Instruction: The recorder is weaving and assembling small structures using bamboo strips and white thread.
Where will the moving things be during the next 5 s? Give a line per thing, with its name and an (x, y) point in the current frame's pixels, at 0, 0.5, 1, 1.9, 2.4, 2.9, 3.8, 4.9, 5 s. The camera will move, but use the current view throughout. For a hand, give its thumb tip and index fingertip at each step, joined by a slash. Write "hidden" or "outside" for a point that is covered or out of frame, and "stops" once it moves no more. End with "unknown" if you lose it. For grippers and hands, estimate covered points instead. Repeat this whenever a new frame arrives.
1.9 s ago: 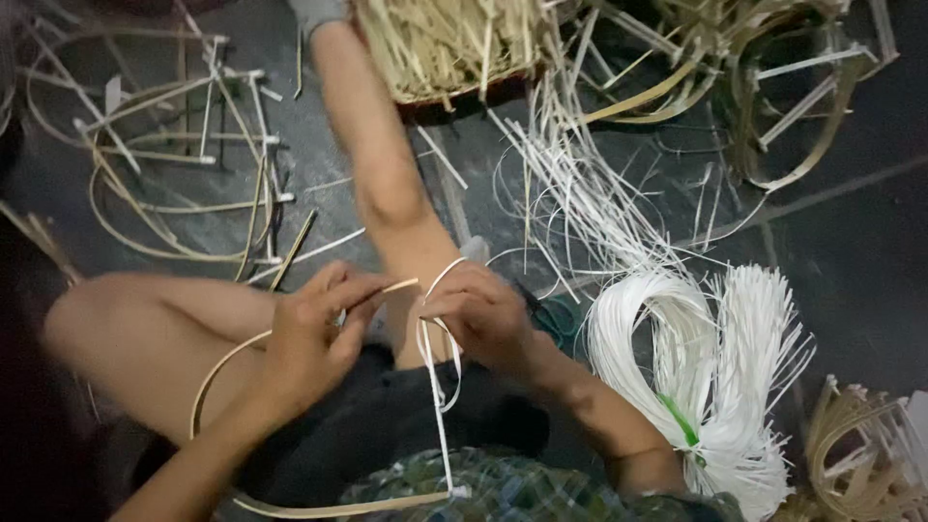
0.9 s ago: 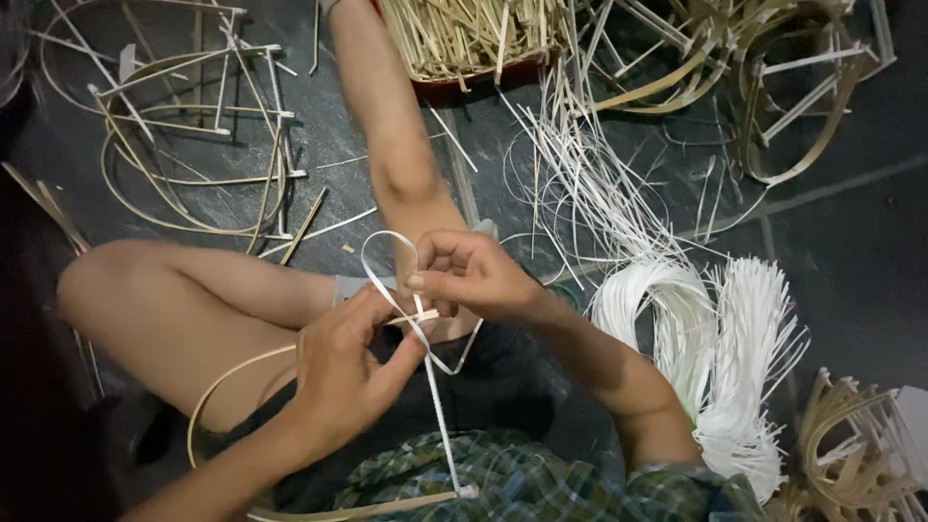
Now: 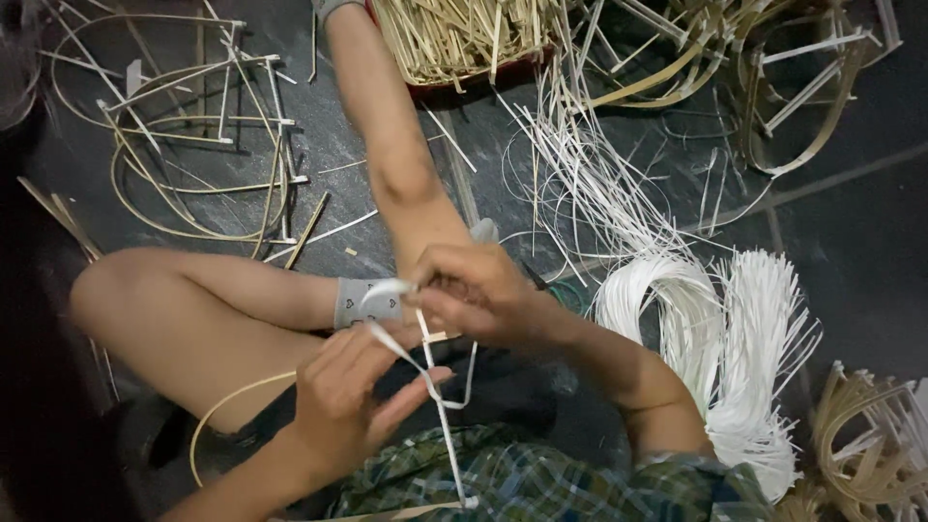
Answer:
white binding strip: (399, 334) (460, 275) (381, 205) (451, 233) (462, 256) (476, 276) (476, 267) (468, 306) (449, 282)
left hand: (439, 373)/(419, 331) (410, 351)/(423, 320) (410, 352)/(417, 328) (389, 357)/(416, 319) (390, 356)/(416, 318) (389, 356)/(412, 319) (395, 351)/(410, 324) stops
right hand: (418, 301)/(419, 293) (487, 223)/(490, 224) (380, 168)/(388, 170) (527, 204)/(516, 191) (467, 259)/(460, 248) (496, 272)/(479, 239) (453, 288)/(461, 309) (427, 347)/(433, 358) (430, 280)/(435, 306)

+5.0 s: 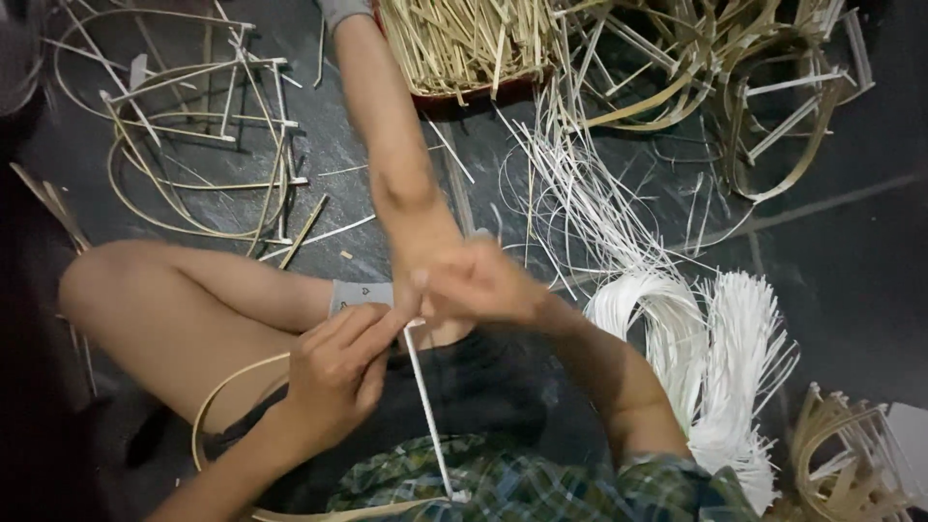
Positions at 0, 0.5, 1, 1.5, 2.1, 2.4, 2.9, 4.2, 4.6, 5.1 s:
D-shaped bamboo frame with white crossbar: (325, 425) (310, 410) (328, 410) (330, 384) (311, 365) (331, 391) (328, 398) (311, 365) (333, 365) (356, 388)
white binding strip: (442, 283) (433, 285) (441, 269) (401, 278) (450, 343) (432, 283) (441, 267) (358, 222) (355, 218) (368, 256)
left hand: (383, 347)/(404, 318) (362, 318)/(381, 289) (372, 278)/(384, 259) (346, 260)/(356, 236) (323, 236)/(327, 218) (371, 264)/(380, 246) (374, 273)/(389, 254) (368, 243)/(380, 227) (361, 237)/(368, 214) (382, 269)/(397, 249)
right hand: (423, 280)/(428, 306) (428, 277)/(443, 297) (435, 283)/(433, 253) (417, 293)/(407, 279) (601, 417)/(604, 403) (425, 267)/(423, 256) (425, 264)/(429, 254) (424, 235)/(415, 220) (428, 228)/(428, 220) (432, 333)/(420, 333)

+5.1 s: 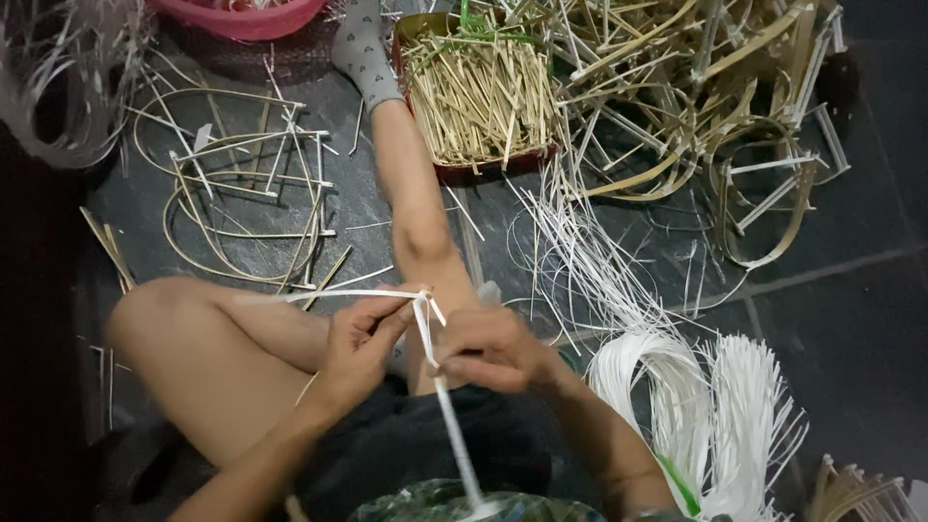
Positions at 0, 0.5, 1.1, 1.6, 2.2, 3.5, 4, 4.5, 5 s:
D-shaped bamboo frame with white crossbar: (380, 421) (353, 422) (359, 432) (357, 439) (354, 452) (385, 417) (226, 200) (192, 173) (279, 161)
white binding strip: (399, 296) (411, 301) (400, 311) (382, 308) (414, 337) (391, 140) (392, 237) (426, 242) (403, 208)
left hand: (409, 310)/(423, 293) (411, 322)/(427, 303) (402, 336)/(423, 319) (401, 342)/(421, 323) (417, 371)/(439, 363) (423, 333)/(441, 327) (258, 194)/(280, 190) (278, 172)/(287, 161) (313, 198)/(305, 163)
right hand: (452, 366)/(442, 366) (468, 350)/(460, 359) (466, 347)/(457, 329) (433, 337)/(444, 329) (427, 334)/(419, 331) (403, 144)/(399, 147) (467, 229)/(464, 240) (531, 256)/(523, 264) (539, 324)/(536, 316)

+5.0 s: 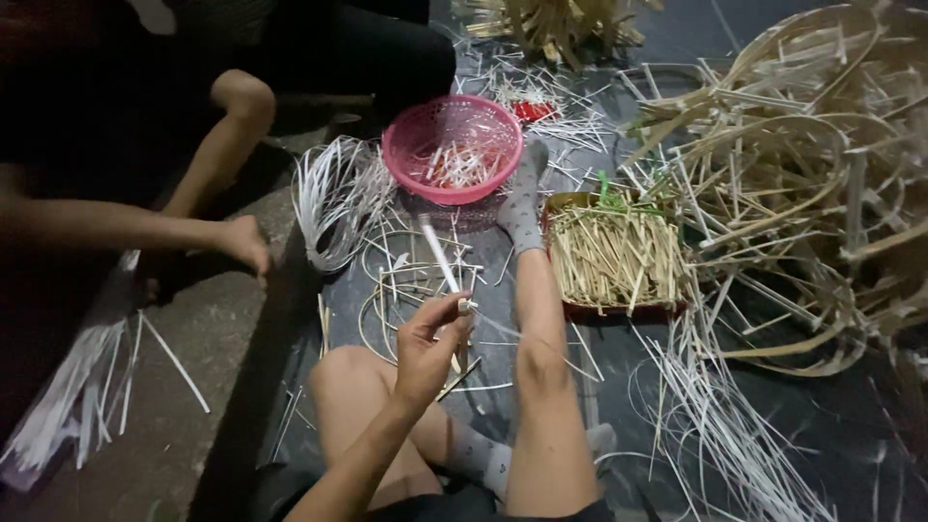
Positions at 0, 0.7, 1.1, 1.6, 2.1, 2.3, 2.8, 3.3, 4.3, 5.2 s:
D-shaped bamboo frame with white crossbar: (450, 290) (449, 300) (459, 320) (395, 264) (386, 257) stops
white binding strip: (529, 341) (530, 376) (533, 393) (529, 330) stops
green-handled scissors: hidden (562, 508) (505, 474) (625, 491) outside (614, 500) outside stops
long curved bamboo strip: hidden hidden hidden hidden (318, 317) (305, 333) (383, 347) (442, 346) (438, 353) (439, 370)
short bamboo stick: hidden hidden hidden hidden hidden hidden hidden hidden (595, 302) (492, 359)
left hand: (466, 318)/(467, 293) (469, 374)/(467, 361) (476, 409)/(483, 394) (428, 318)/(429, 296) (413, 327)/(419, 313) (401, 290)/(407, 290) (467, 405)/(485, 387) (499, 450)/(524, 430) (500, 447)/(516, 429) (496, 403)/(497, 375)
right hand: (662, 506)/(659, 495) (555, 516)/(548, 466) (486, 489)/(484, 462) (614, 493)/(617, 483) outside (607, 494)/(616, 478) (604, 347)/(603, 342) (585, 303)/(589, 302) (591, 289)/(587, 293) (536, 389)/(534, 380)

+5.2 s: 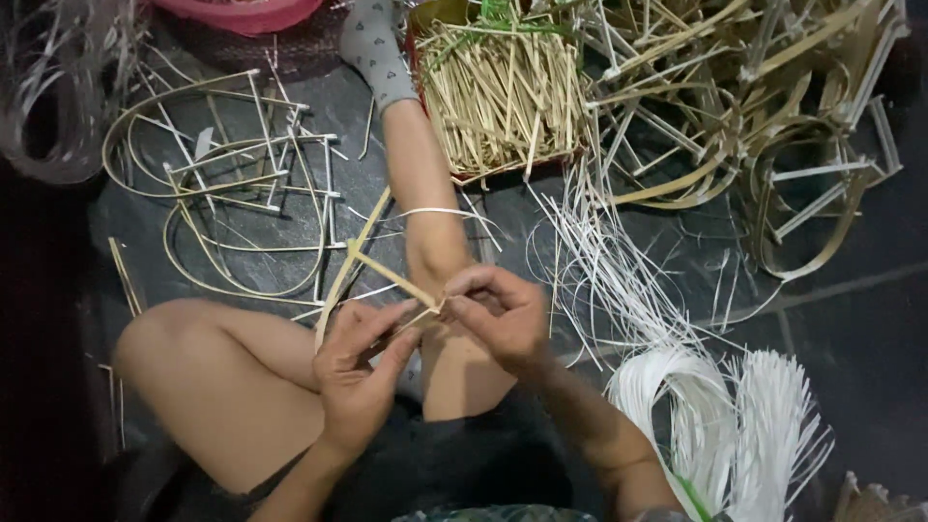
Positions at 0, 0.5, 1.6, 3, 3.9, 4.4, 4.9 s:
long curved bamboo strip: (325, 312) (323, 315) (328, 274) (344, 317) (228, 331) (266, 357) (191, 365)
short bamboo stick: (394, 277) (407, 280) (441, 351) (443, 348) (374, 369) (401, 427) (345, 398)
white binding strip: hidden hidden hidden (481, 338) (459, 342) (432, 336) (459, 350)
left hand: (412, 336)/(407, 304) (421, 349)/(419, 319) (424, 360)/(422, 345) (443, 359)/(452, 339) (417, 362)/(431, 344) (460, 432)/(475, 420) (388, 388)/(394, 362)
right hand: (457, 302)/(452, 291) (448, 335)/(446, 314) (474, 354)/(469, 347) (498, 302)/(495, 282) (524, 301)/(509, 288) (430, 327)/(412, 322) (486, 332)/(478, 321)

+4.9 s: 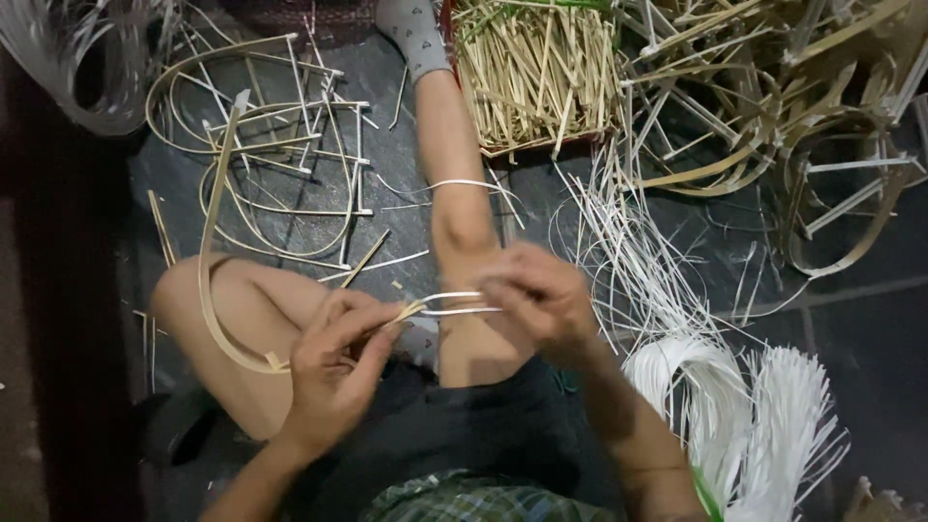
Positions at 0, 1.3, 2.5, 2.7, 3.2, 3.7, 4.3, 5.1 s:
long curved bamboo strip: (206, 290) (203, 305) (182, 317) (192, 312) (196, 292) (197, 299) (141, 292) (213, 273)
short bamboo stick: (348, 336) (334, 346) (313, 357) (318, 353) (343, 337) (334, 335) (315, 325) (329, 335)
white binding strip: (461, 302) (482, 310) (440, 279) (444, 259) (476, 342) (498, 353) (490, 373) (447, 305)
left hand: (390, 332)/(397, 307) (393, 341)/(399, 316) (402, 351)/(403, 338) (399, 356)/(401, 336) (410, 347)/(428, 313) (409, 340)/(412, 317) (395, 336)/(406, 300) (429, 345)/(417, 317)
right hand: (489, 287)/(482, 276) (425, 321)/(418, 312) (432, 311)/(445, 293) (409, 289)/(445, 272) (428, 410)/(451, 401) (435, 330)/(430, 340) (439, 361)/(431, 373) (416, 314)/(401, 314)

